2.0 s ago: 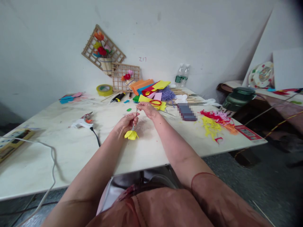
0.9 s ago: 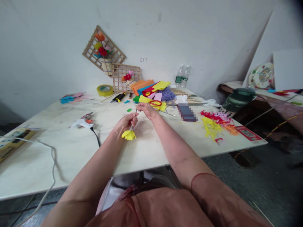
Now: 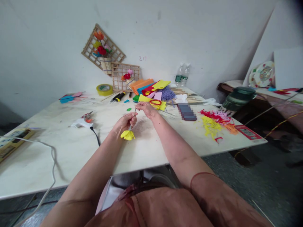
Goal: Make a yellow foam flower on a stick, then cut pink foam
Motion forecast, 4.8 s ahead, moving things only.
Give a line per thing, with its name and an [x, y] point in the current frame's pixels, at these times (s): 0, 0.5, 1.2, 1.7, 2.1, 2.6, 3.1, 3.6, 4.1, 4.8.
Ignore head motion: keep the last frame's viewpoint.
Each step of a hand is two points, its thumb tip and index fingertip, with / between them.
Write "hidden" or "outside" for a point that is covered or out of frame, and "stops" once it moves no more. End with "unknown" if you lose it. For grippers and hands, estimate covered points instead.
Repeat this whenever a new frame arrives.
left hand: [135, 115]/[136, 114] [136, 114]/[136, 114] [135, 114]/[136, 114] [136, 114]/[136, 115] [135, 113]/[136, 114] [135, 113]/[135, 114] [136, 114]/[136, 114] [136, 114]/[137, 114] [135, 114]/[137, 114] [118, 105]/[119, 108]

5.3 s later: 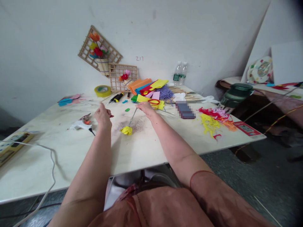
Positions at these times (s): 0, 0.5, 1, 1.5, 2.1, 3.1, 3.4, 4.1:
left hand: [102, 104]/[107, 110] [138, 116]/[134, 116] [135, 114]/[134, 117] stops

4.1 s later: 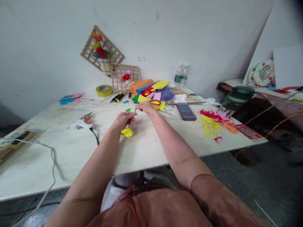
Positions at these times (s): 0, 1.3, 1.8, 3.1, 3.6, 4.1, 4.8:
yellow foam flower on a stick: [127, 131] [128, 127] [130, 124] [133, 123] [134, 123] [134, 123] [137, 121]
left hand: [136, 114]/[136, 115] [129, 109]/[130, 109] [124, 106]/[123, 108] [118, 105]/[120, 110] [119, 105]/[120, 106] [118, 107]/[118, 107] [123, 108]/[124, 109]
right hand: [135, 107]/[138, 108] [135, 109]/[134, 112] [124, 115]/[125, 116] [125, 115]/[127, 117] [127, 115]/[128, 116] [127, 115]/[129, 116] [129, 114]/[131, 115]

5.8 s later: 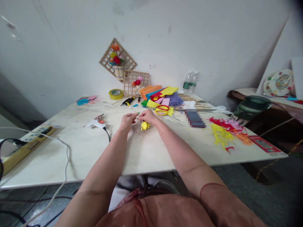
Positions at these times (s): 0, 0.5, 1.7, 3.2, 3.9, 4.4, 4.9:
yellow foam flower on a stick: [145, 125] [143, 129] [138, 135] [121, 106] [132, 105] [139, 106] [131, 102]
left hand: [139, 113]/[136, 117] [139, 116]/[140, 117] [143, 121]/[144, 122] [134, 108]/[133, 112] [141, 112]/[139, 117] [144, 114]/[143, 118] [138, 109]/[139, 111]
right hand: [137, 118]/[139, 119] [145, 111]/[145, 113] [144, 109]/[144, 109] [149, 105]/[147, 106] [137, 109]/[139, 113] [138, 109]/[141, 112] [140, 112]/[140, 114]

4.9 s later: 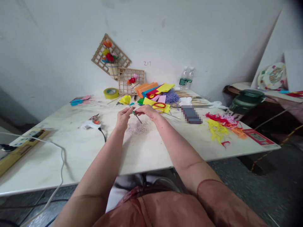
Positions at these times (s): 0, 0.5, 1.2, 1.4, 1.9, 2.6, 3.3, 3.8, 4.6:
left hand: [133, 108]/[134, 110] [132, 107]/[131, 111] [130, 106]/[131, 111] [130, 106]/[131, 111] [129, 108]/[129, 113] [125, 105]/[124, 109] [125, 106]/[125, 114] [131, 109]/[131, 110] [130, 108]/[130, 111]
right hand: [136, 110]/[136, 113] [132, 115]/[133, 116] [131, 114]/[132, 116] [131, 114]/[133, 116] [132, 114]/[133, 116] [133, 113]/[134, 115] [133, 111]/[134, 114] [132, 113]/[133, 116] [129, 114]/[131, 116]

